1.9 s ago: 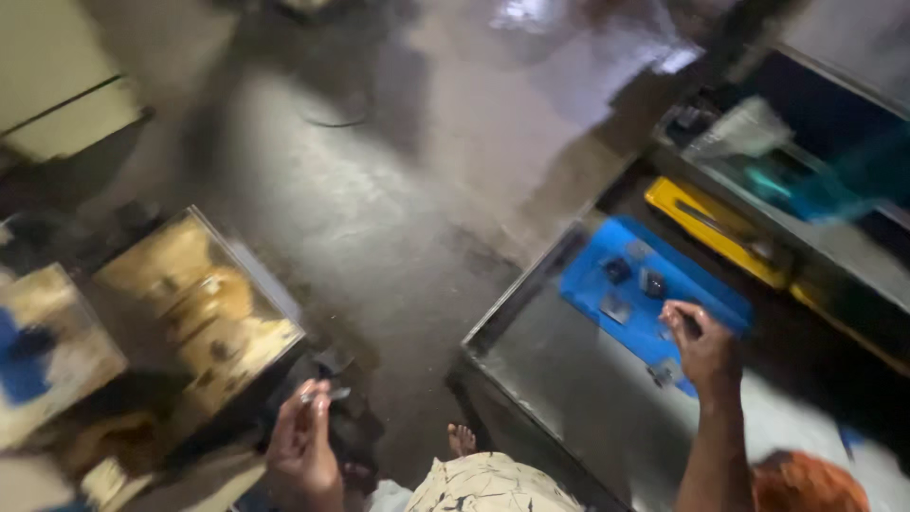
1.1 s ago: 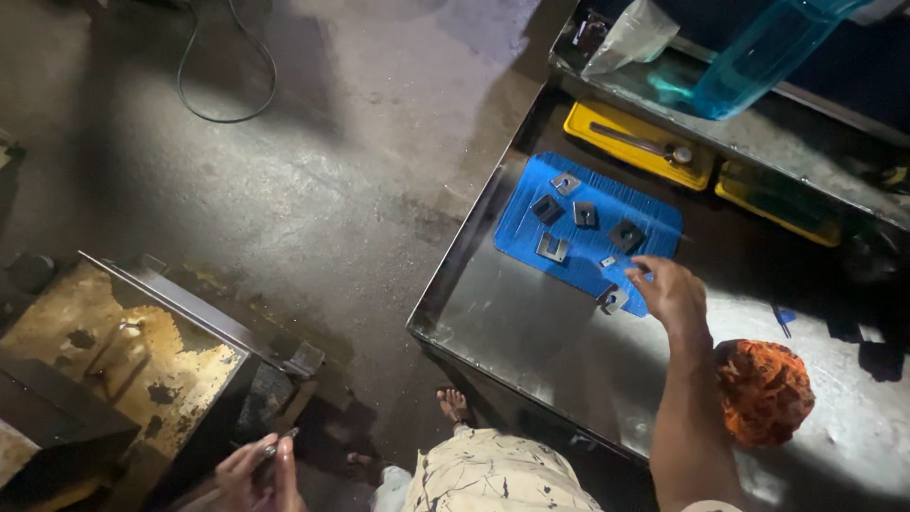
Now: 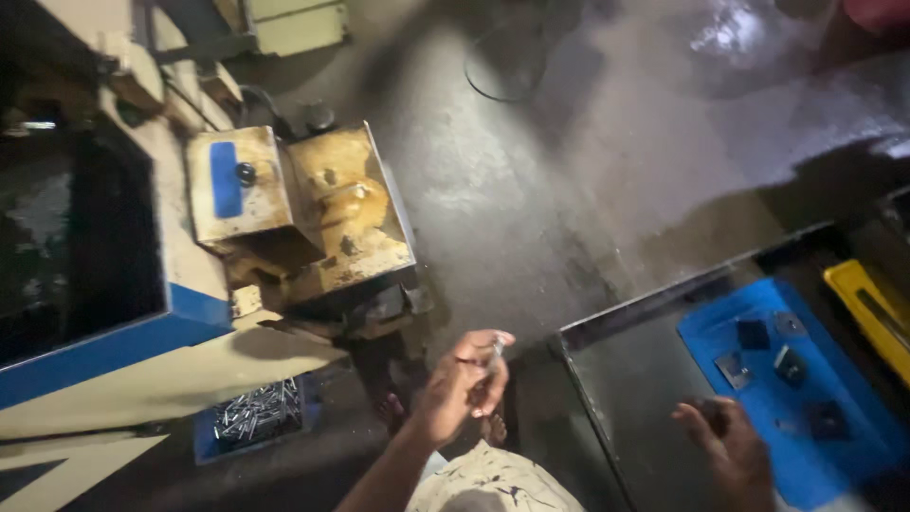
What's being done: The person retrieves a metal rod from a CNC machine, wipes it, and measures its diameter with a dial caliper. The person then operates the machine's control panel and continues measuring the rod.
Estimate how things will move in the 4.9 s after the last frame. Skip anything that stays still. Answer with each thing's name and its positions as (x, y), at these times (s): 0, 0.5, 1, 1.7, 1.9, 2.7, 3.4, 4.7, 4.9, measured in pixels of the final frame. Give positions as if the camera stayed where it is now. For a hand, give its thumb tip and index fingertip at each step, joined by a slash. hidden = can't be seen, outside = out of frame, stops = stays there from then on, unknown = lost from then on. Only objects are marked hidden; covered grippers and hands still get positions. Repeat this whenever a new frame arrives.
small shiny metal rod: (495, 356) (528, 374) (532, 391) (541, 393) (548, 388) (570, 381) (577, 397) (567, 373) (566, 370)
silver square gauge plate with keyhole: (707, 414) (551, 375) (545, 385) (563, 365) (556, 378) (572, 377) (584, 389) (599, 327) (600, 321)
left hand: (481, 364)/(505, 340) (529, 386)/(527, 362) (535, 404)/(530, 385) (542, 403)/(539, 387) (543, 396)/(543, 381) (560, 397)/(559, 382) (574, 409)/(576, 389) (560, 385)/(562, 363) (558, 381)/(557, 366)
right hand: (689, 414)/(700, 406) (559, 333)/(548, 362) (536, 341)/(533, 373) (559, 320)/(556, 348) (548, 339)/(548, 365) (568, 341)/(548, 362) (578, 342)/(574, 376) (581, 265)/(574, 284) (578, 269)/(572, 289)

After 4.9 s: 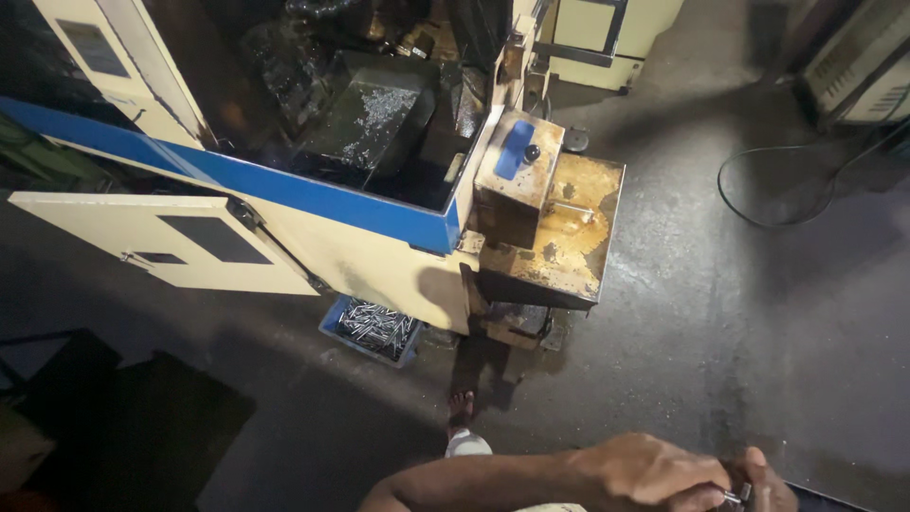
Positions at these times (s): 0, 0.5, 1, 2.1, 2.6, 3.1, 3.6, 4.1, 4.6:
small shiny metal rod: (729, 496) (727, 497) hidden outside (712, 508) outside (720, 511) outside outside
silver square gauge plate with keyhole: (744, 494) (733, 492) outside outside outside outside outside outside outside
left hand: (719, 497)/(715, 486) (713, 492)/(716, 490) outside outside outside/(714, 496) outside/(717, 511) outside/(710, 508) outside outside
right hand: (755, 429)/(732, 441) (737, 439)/(715, 452) (736, 481)/(711, 489) (727, 497)/outside (734, 487)/(702, 509) (722, 479)/(688, 492) (717, 472)/(688, 493) (711, 501)/outside outside

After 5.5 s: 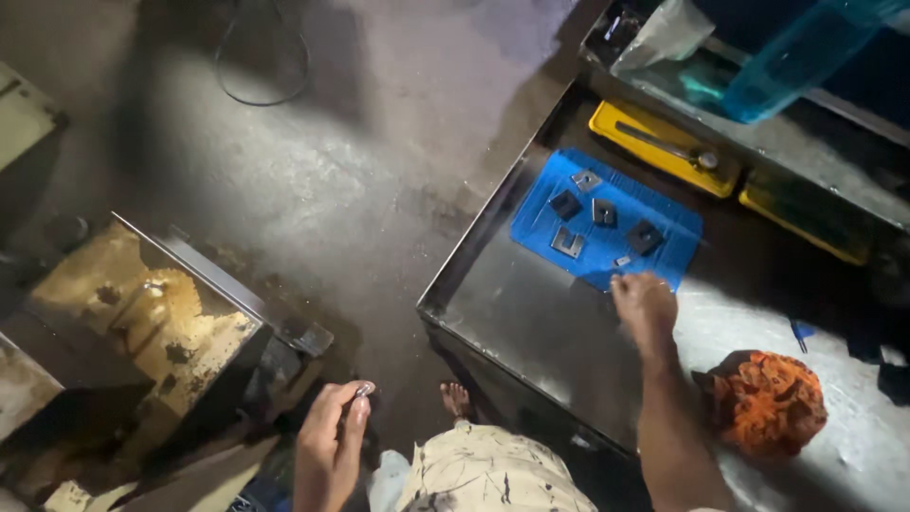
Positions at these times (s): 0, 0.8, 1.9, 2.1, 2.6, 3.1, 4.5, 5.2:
small shiny metal rod: (361, 391) (341, 399) (411, 381) (413, 380) (366, 353) (347, 388) (388, 396) (388, 403)
grey square gauge with U-shaped slot: (567, 243) (552, 255) (420, 377) (418, 380) (427, 335) (406, 355) (401, 386) (517, 289)
left hand: (366, 396)/(365, 383) (338, 418)/(343, 403) (399, 397)/(401, 389) (397, 398)/(400, 392) (358, 387)/(358, 366) (359, 389)/(359, 368) (386, 415)/(377, 397) (387, 420)/(389, 405)
right hand: (608, 274)/(619, 281) (538, 260)/(557, 251) (417, 339)/(415, 363) (413, 339)/(416, 364) (425, 303)/(425, 320) (407, 319)/(408, 345) (393, 347)/(386, 361) (521, 266)/(517, 271)

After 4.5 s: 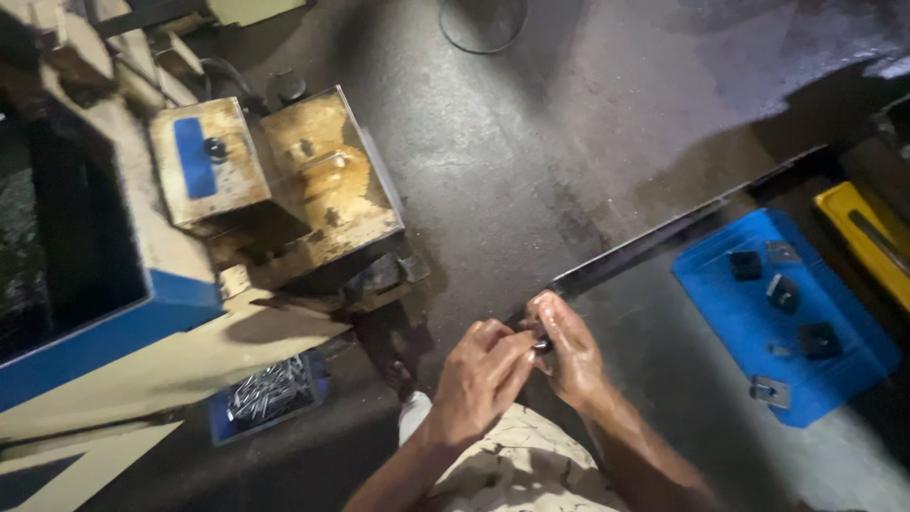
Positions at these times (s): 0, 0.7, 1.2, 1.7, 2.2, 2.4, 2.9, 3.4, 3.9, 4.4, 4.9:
small shiny metal rod: (539, 343) (514, 350) (539, 357) (549, 364) (550, 361) (551, 361) (562, 364) (467, 362) outside outside outside
grey square gauge with U-shaped slot: (543, 341) (662, 316) (601, 349) (555, 358) (557, 360) (557, 362) (566, 367) hidden hidden hidden hidden
left hand: (529, 358)/(529, 338) (508, 364)/(513, 353) (533, 370)/(538, 355) (553, 376)/(548, 356) (553, 373)/(547, 359) (555, 373)/(546, 357) (560, 378)/(552, 368) (466, 372)/(467, 357) outside/(233, 509) outside outside
right hand: (543, 306)/(528, 315) (678, 296)/(669, 299) (609, 320)/(593, 332) (555, 318)/(538, 335) (558, 319)/(540, 340) (556, 323)/(539, 342) (565, 329)/(547, 345) (664, 302)/(671, 282) (407, 236)/(410, 220) (158, 291)/(164, 280) outside

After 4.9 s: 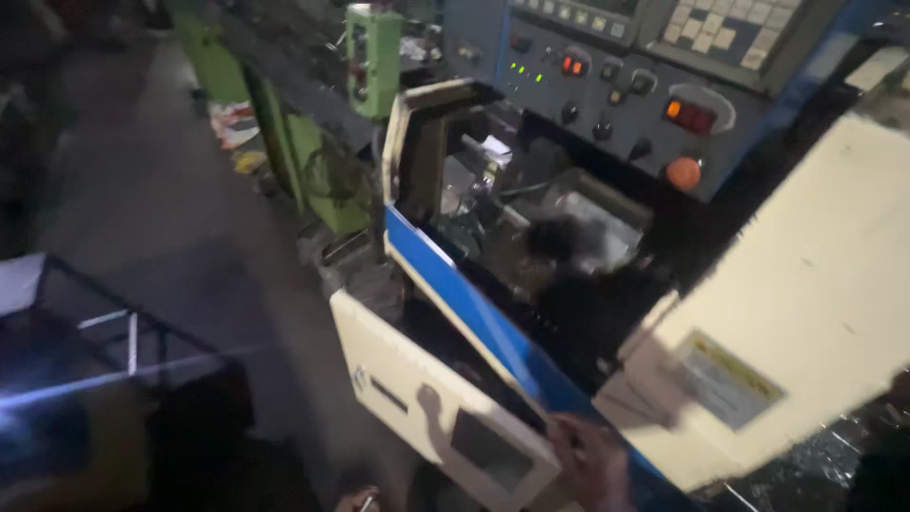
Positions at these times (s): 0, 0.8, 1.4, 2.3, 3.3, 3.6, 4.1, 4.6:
small shiny metal rod: (367, 502) (476, 268) (484, 269) (453, 288) (466, 296) (467, 292) stops
left hand: (414, 480)/(415, 470) (478, 266)/(486, 266) (478, 274)/(489, 267) (449, 289)/(455, 289) (464, 297)/(474, 294) (464, 296)/(474, 291) stops
right hand: (563, 443)/(569, 430) (585, 149)/(619, 113) (626, 108)/(683, 34) (617, 160)/(655, 96) (624, 131)/(685, 59) (627, 123)/(677, 58) (634, 138)/(692, 79) (641, 138)/(712, 67)

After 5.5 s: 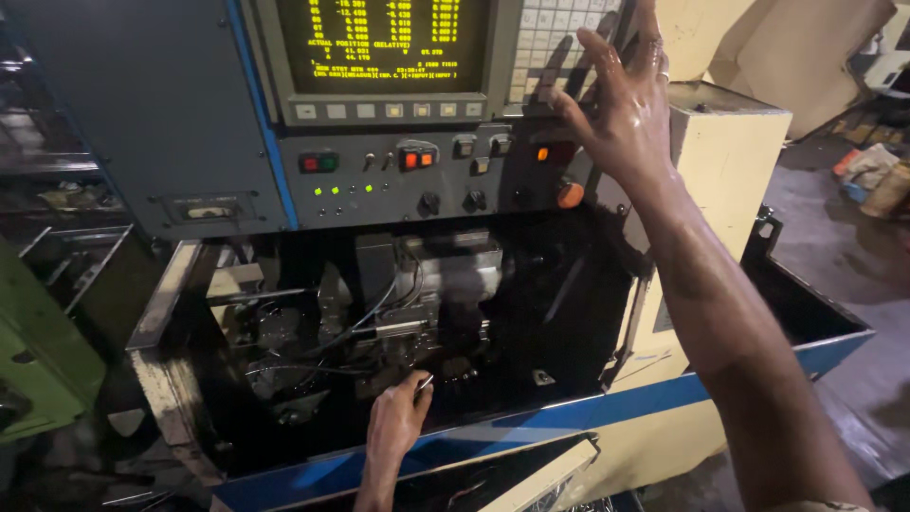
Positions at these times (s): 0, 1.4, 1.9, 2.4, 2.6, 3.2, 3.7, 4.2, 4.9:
small shiny metal rod: (425, 381) (420, 383) (424, 384) (416, 387) (399, 380) hidden hidden hidden (867, 333)
left hand: (429, 387)/(425, 376) (424, 387)/(421, 377) (427, 386)/(425, 381) (420, 394)/(420, 388) (400, 385)/(397, 378) (395, 356)/(389, 345) (421, 364)/(412, 357) (717, 326)/(714, 320) (871, 337)/(868, 329)
right hand: (561, 102)/(590, 42) (509, 148)/(542, 129) (412, 197)/(438, 101) (425, 208)/(437, 96) (427, 223)/(449, 185) unknown

